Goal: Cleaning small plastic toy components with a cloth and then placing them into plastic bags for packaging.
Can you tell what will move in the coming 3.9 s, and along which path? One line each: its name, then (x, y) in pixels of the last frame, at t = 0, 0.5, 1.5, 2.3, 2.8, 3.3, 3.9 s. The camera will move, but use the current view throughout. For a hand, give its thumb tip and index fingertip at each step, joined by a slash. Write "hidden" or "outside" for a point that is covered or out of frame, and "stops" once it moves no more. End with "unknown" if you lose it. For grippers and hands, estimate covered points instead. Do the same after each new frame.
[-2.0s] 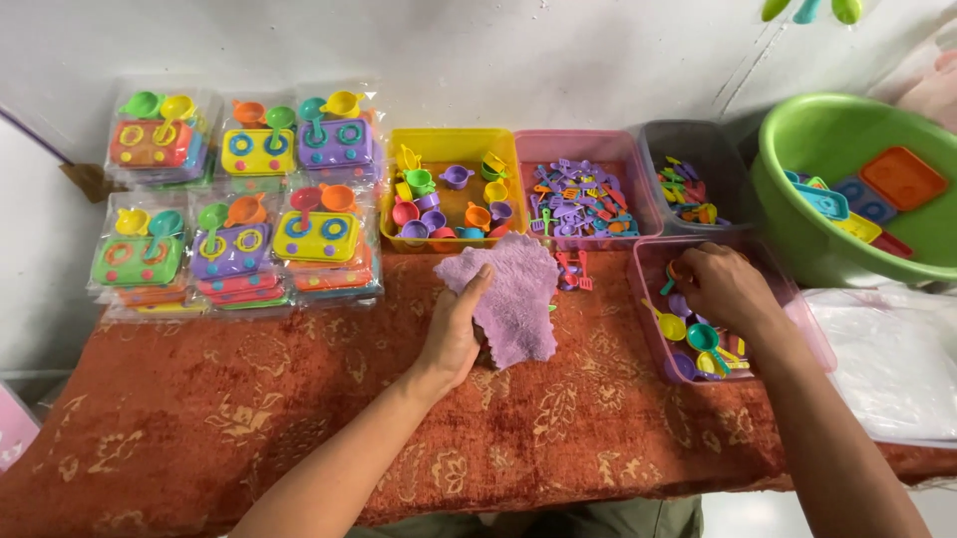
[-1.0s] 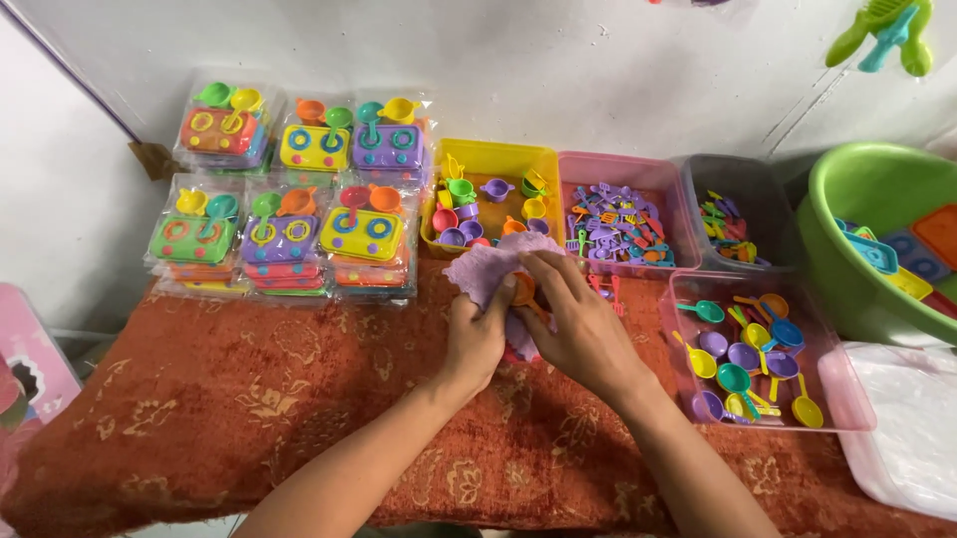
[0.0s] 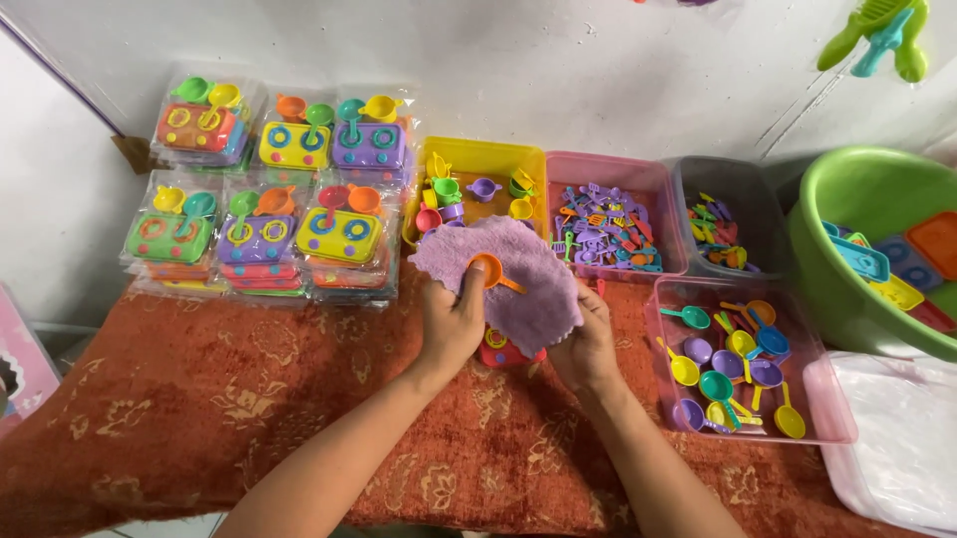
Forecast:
purple and white cloth: (513, 279) (501, 278) (503, 282) (521, 295) (513, 299) (520, 285) (510, 298)
orange toy pan: (487, 272) (498, 280) (506, 280) hidden hidden hidden hidden
left hand: (480, 267)/(474, 317) (492, 280)/(487, 319) (510, 285)/(510, 299) (526, 296)/(520, 260) (514, 299)/(505, 288) (452, 246)/(508, 283) (502, 294)/(509, 299)
right hand: (558, 298)/(548, 288) (522, 298)/(534, 284) (525, 294)/(530, 296) (530, 292)/(545, 286) (527, 298)/(534, 304) (552, 277)/(553, 294) (531, 289)/(524, 298)

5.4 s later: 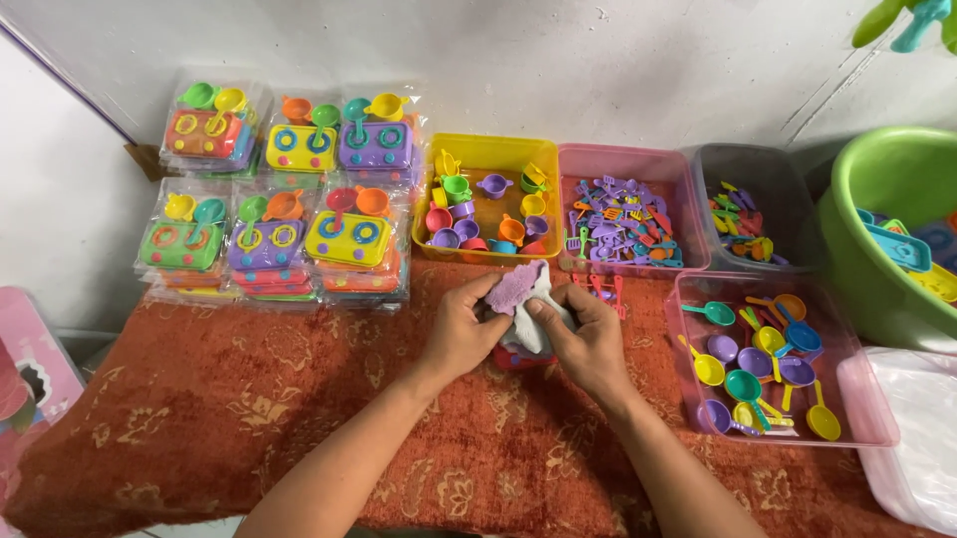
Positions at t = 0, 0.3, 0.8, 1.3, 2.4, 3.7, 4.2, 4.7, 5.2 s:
left hand: (515, 315)/(527, 286) (508, 296)/(518, 288) (514, 303)/(516, 288) (522, 296)/(519, 314) (516, 302)/(514, 285) (507, 294)/(514, 280) (508, 295)/(514, 279) (520, 301)/(521, 295) (514, 303)/(514, 287)
right hand: (532, 301)/(541, 318) (531, 305)/(535, 316) (529, 306)/(541, 314) (551, 289)/(546, 313) (542, 292)/(545, 308) (525, 305)/(531, 310) (534, 300)/(532, 306) (541, 296)/(541, 312) (523, 308)/(532, 314)

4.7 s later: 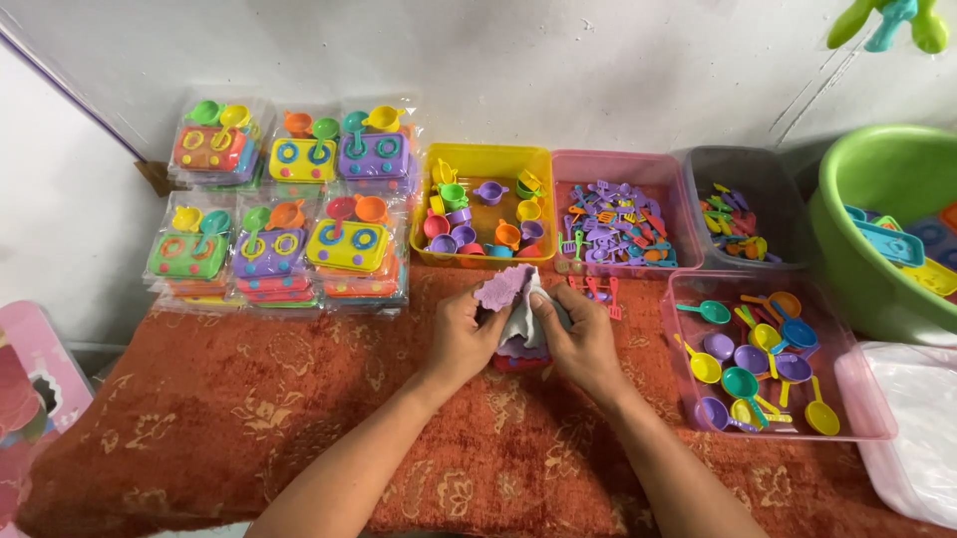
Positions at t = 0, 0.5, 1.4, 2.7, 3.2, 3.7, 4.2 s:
purple and white cloth: (516, 306) (511, 305) (514, 303) (503, 302) (505, 311) (487, 348) (477, 360)
orange toy pan: hidden hidden hidden (527, 302) (566, 271) (555, 302) (567, 295)
left hand: (514, 303)/(514, 297) (508, 306)/(508, 291) (503, 292)/(519, 277) (514, 295)/(498, 291) (490, 275)/(487, 299) (474, 279)/(471, 288) (485, 302)/(525, 302)
right hand: (535, 299)/(536, 315) (517, 310)/(527, 316) (525, 305)/(522, 315) (568, 278)/(557, 267) (591, 267)/(588, 269) (564, 293)/(568, 287) (607, 271)/(607, 266)

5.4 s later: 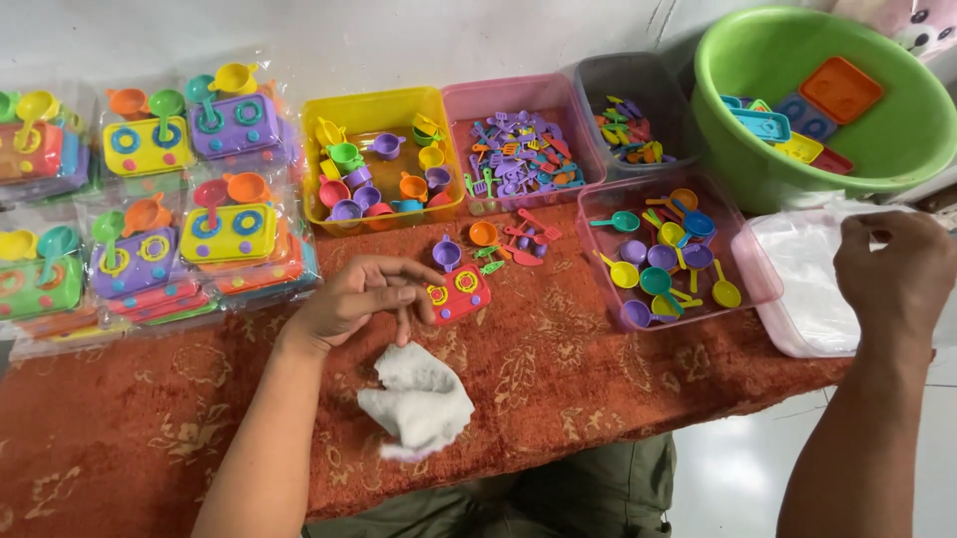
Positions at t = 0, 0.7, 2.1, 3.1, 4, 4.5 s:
red toy stove: (456, 294) (456, 294) (456, 294) (441, 289) (468, 267) (499, 190)
clear plastic bag: (845, 224) (457, 270) (381, 243) (398, 258) (427, 261) (411, 207)
left hand: (416, 295)/(446, 287) (431, 267)/(438, 247) (324, 208)/(343, 192) (370, 228)/(389, 232) (405, 227)/(433, 225) (379, 179)/(417, 167)
right hand: (857, 221)/(859, 220) (466, 227)/(469, 220) (444, 254)/(432, 287) (444, 314)/(435, 278) (466, 234)/(472, 210) (505, 170)/(494, 156)

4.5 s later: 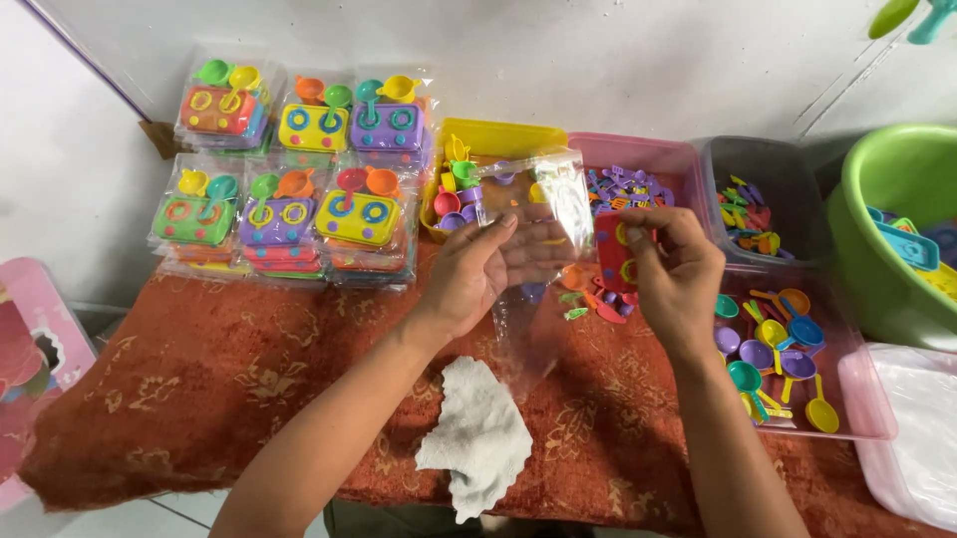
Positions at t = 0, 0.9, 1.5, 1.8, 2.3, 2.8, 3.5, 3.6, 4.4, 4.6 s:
red toy stove: (619, 251) (590, 198) (618, 191) (614, 181) (598, 180) (621, 207) (672, 129) (680, 121) (683, 120) (673, 131)
clear plastic bag: (534, 247) (555, 196) (589, 163) (580, 167) (579, 166) (583, 184) (583, 208) (583, 210) (598, 225) (600, 226)
left hand: (514, 214)/(549, 211) (516, 176)/(559, 130) (567, 148)/(557, 118) (562, 156)/(555, 133) (566, 157)/(573, 151) (579, 186)/(564, 114) (589, 201)/(598, 173) (587, 203)/(602, 177) (602, 209)/(598, 218) (599, 209)/(594, 216)
right hand: (627, 232)/(622, 217) (533, 181)/(566, 182) (612, 147)/(609, 165) (602, 154)/(601, 167) (532, 176)/(585, 186) (604, 170)/(607, 198) (688, 102)/(681, 85) (704, 98)/(698, 78) (709, 112)/(727, 68) (692, 119)/(728, 50)

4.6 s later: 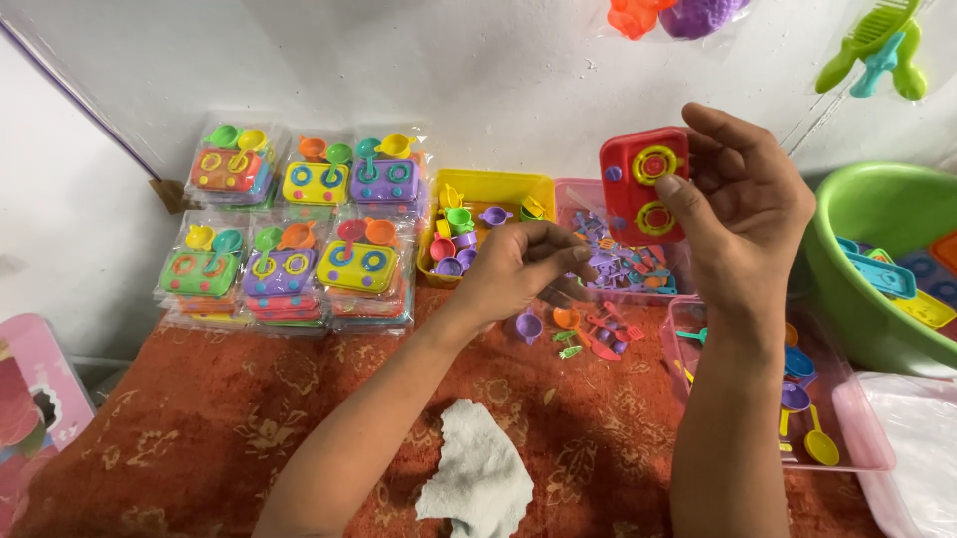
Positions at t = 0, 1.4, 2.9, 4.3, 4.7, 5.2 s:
red toy stove: (648, 185) (630, 214) (571, 234) (632, 218) (615, 228) (590, 235)
clear plastic bag: (589, 269) (587, 256) (585, 228) (635, 205) (621, 212) (597, 221)
left hand: (587, 254)/(584, 260) (575, 233)/(591, 241) (537, 201)/(555, 212) (574, 313)/(582, 305) (569, 295)/(573, 246) (556, 232)/(565, 206)
right hand: (665, 174)/(691, 114) (625, 194)/(629, 165) (593, 207)/(592, 207) (676, 165)/(674, 187) (634, 175)/(635, 179) (612, 187)/(606, 198)

